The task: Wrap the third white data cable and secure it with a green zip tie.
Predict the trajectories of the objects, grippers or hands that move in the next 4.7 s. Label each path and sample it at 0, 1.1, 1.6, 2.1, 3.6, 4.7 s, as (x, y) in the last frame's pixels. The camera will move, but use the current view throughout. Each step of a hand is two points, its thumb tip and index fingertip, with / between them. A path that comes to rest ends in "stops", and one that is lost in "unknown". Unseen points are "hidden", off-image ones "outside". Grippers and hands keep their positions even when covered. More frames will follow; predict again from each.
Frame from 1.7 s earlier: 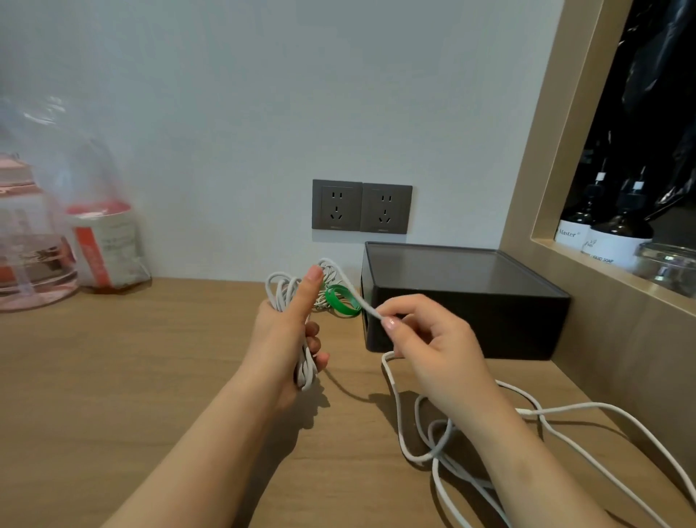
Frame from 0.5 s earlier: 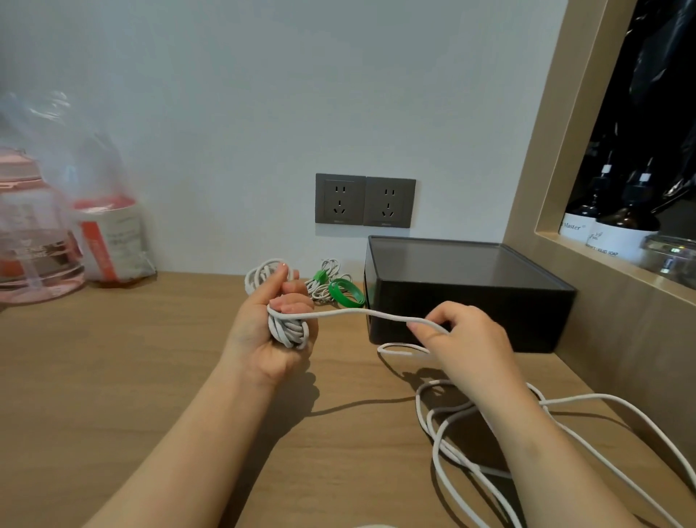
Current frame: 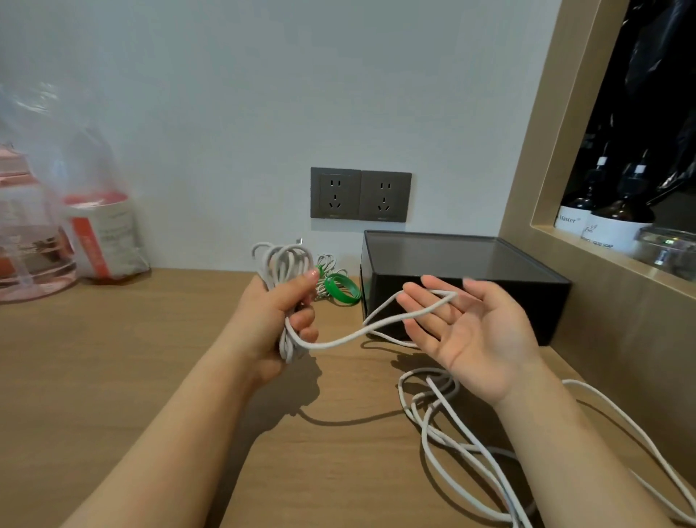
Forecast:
long white data cable: (291, 310) (320, 304) (338, 313) (351, 331) (340, 317) (306, 300)
left hand: (323, 272)/(310, 280) (352, 310)/(343, 305) (377, 324)/(363, 314) (389, 367)/(378, 334) (373, 330)/(370, 332) (341, 294)/(330, 301)
right hand: (445, 280)/(418, 271) (400, 310)/(396, 301) (381, 326)/(389, 318) (382, 321)/(386, 317) (389, 297)/(385, 303) (390, 297)/(380, 290)

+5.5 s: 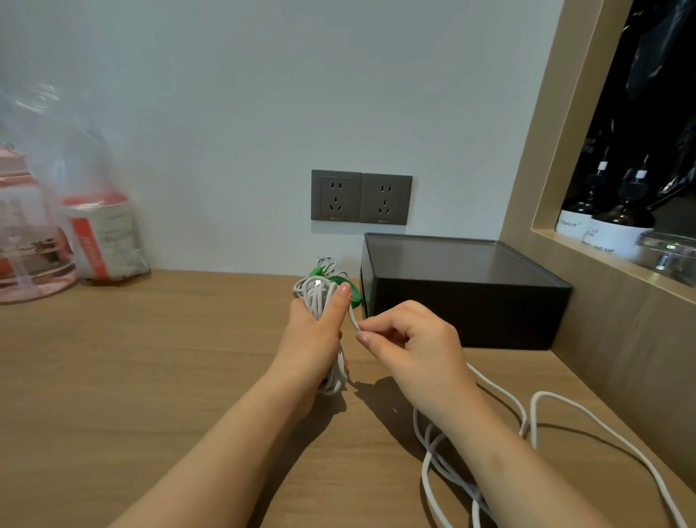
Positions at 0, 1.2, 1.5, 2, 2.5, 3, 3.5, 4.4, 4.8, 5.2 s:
long white data cable: (320, 303) (296, 324) (291, 324) (296, 321) (324, 338) (366, 333) (362, 329) (339, 318) (334, 311) (304, 327)
left hand: (345, 277)/(339, 301) (306, 278)/(295, 292) (296, 274)/(291, 289) (306, 268)/(306, 286) (372, 310)/(355, 299) (410, 368)/(397, 352) (395, 377)/(381, 352) (379, 338)/(370, 324) (365, 317)/(357, 331) (323, 268)/(316, 290)
right hand: (357, 328)/(349, 320) (411, 313)/(423, 320) (407, 316)/(417, 321) (427, 304)/(420, 305) (414, 294)/(430, 280) (406, 286)/(419, 273) (419, 279)/(441, 283) (408, 290)/(409, 291) (398, 300)/(401, 298) (417, 311)/(436, 270)

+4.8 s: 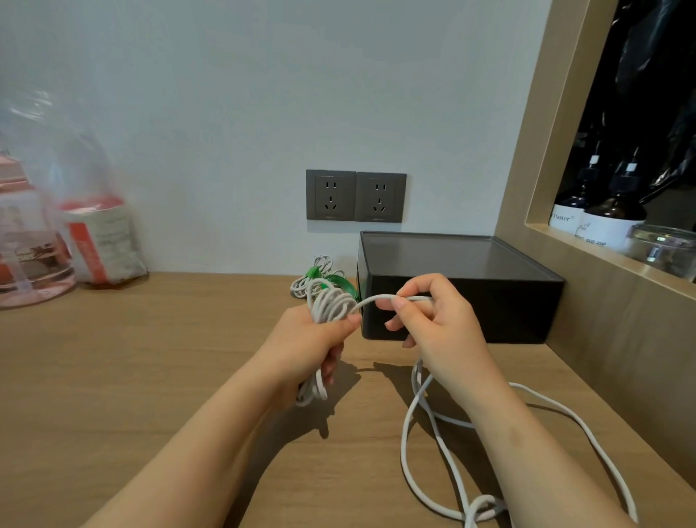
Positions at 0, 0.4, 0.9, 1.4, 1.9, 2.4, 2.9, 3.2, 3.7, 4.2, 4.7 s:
long white data cable: (328, 309) (299, 325) (296, 329) (299, 326) (308, 328) (312, 327) (307, 325) (277, 312) (265, 308) (288, 318) (313, 333)
left hand: (359, 314)/(352, 328) (316, 267)/(310, 288) (310, 276)/(310, 294) (317, 275)/(318, 289) (334, 283)/(326, 289) (348, 281)/(321, 285) (298, 294)/(298, 290) (278, 278)/(284, 285) (271, 254)/(275, 265) (317, 296)/(322, 286) (340, 322)/(348, 306)
right hand: (391, 296)/(394, 294) (411, 307)/(429, 266) (427, 250)/(434, 242) (387, 284)/(375, 289) (372, 291)/(351, 278) (342, 315)/(323, 297) (333, 332)/(312, 312) (346, 335)/(338, 331) (375, 321)/(385, 324) (396, 296)/(380, 294) (402, 283)/(393, 277)

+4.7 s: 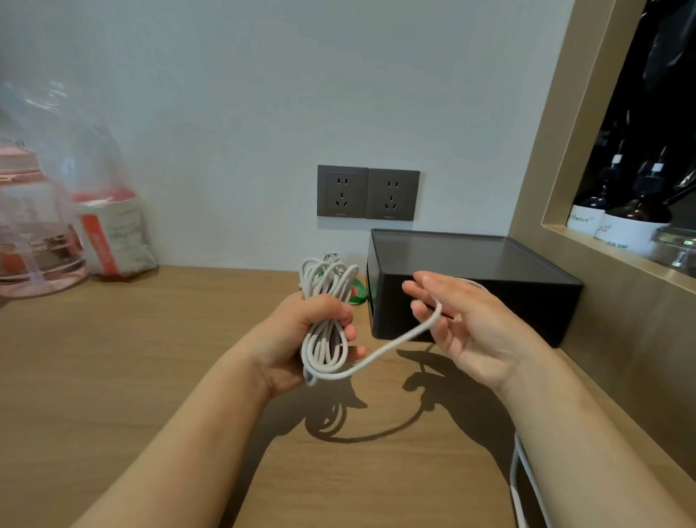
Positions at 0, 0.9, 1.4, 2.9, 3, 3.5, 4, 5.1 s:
long white data cable: (324, 332) (355, 322) (352, 320) (317, 322) (316, 322) (320, 321) (315, 318) (277, 308)
left hand: (353, 321)/(361, 305) (386, 360)/(391, 340) (380, 344)/(370, 323) (345, 295)/(345, 285) (343, 298)/(339, 288) (342, 298)/(347, 290) (332, 294)/(350, 283) (286, 258)/(284, 272)
right hand: (417, 283)/(407, 276) (405, 285)/(419, 256) (424, 283)/(410, 260) (389, 296)/(379, 256) (384, 302)/(368, 263) (376, 296)/(364, 267) (353, 323)/(324, 303) (376, 316)/(381, 323)

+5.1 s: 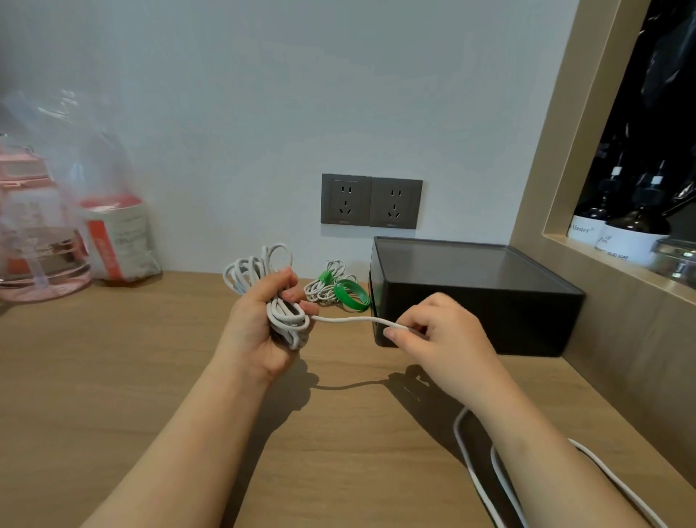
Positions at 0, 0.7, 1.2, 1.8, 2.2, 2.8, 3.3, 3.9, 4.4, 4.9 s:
long white data cable: (284, 316) (309, 327) (286, 283) (298, 322) (326, 301) (348, 351) (364, 332) (338, 299) (318, 327) (345, 339)
left hand: (292, 266)/(290, 280) (339, 297)/(328, 289) (316, 280)/(301, 274) (311, 272)/(303, 276) (359, 308)/(348, 294) (380, 310)/(377, 309) (399, 363)/(394, 328) (358, 315)/(356, 305) (335, 292)/(333, 289) (367, 307)/(363, 295)
right hand: (381, 324)/(386, 331) (426, 300)/(421, 293) (365, 335)/(364, 341) (382, 356)/(374, 356) (361, 341)/(362, 348) (368, 324)/(399, 341) (388, 315)/(405, 310) (412, 305)/(408, 333) (428, 301)/(431, 332) (426, 274)/(412, 274)

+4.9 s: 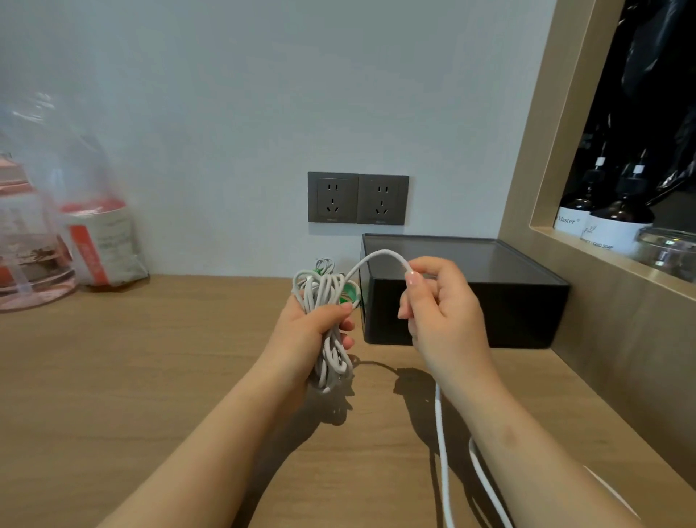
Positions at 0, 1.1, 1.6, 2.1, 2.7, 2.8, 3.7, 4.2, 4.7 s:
long white data cable: (329, 337) (322, 331) (318, 330) (327, 331) (289, 319) (289, 322) (248, 315) (286, 327) (300, 332)
left hand: (352, 305)/(348, 292) (347, 302)/(340, 306) (339, 302)/(336, 294) (338, 304)/(337, 299) (297, 284)/(287, 295) (298, 286)/(287, 299) (255, 271)/(240, 291) (307, 284)/(302, 292) (327, 302)/(319, 300)
right hand: (408, 270)/(394, 270) (384, 313)/(379, 306) (356, 325)/(347, 319) (342, 326)/(356, 306) (401, 315)/(418, 322) (415, 288)/(439, 285) (411, 336)/(417, 364) (444, 273)/(459, 301) (435, 287)/(418, 296)

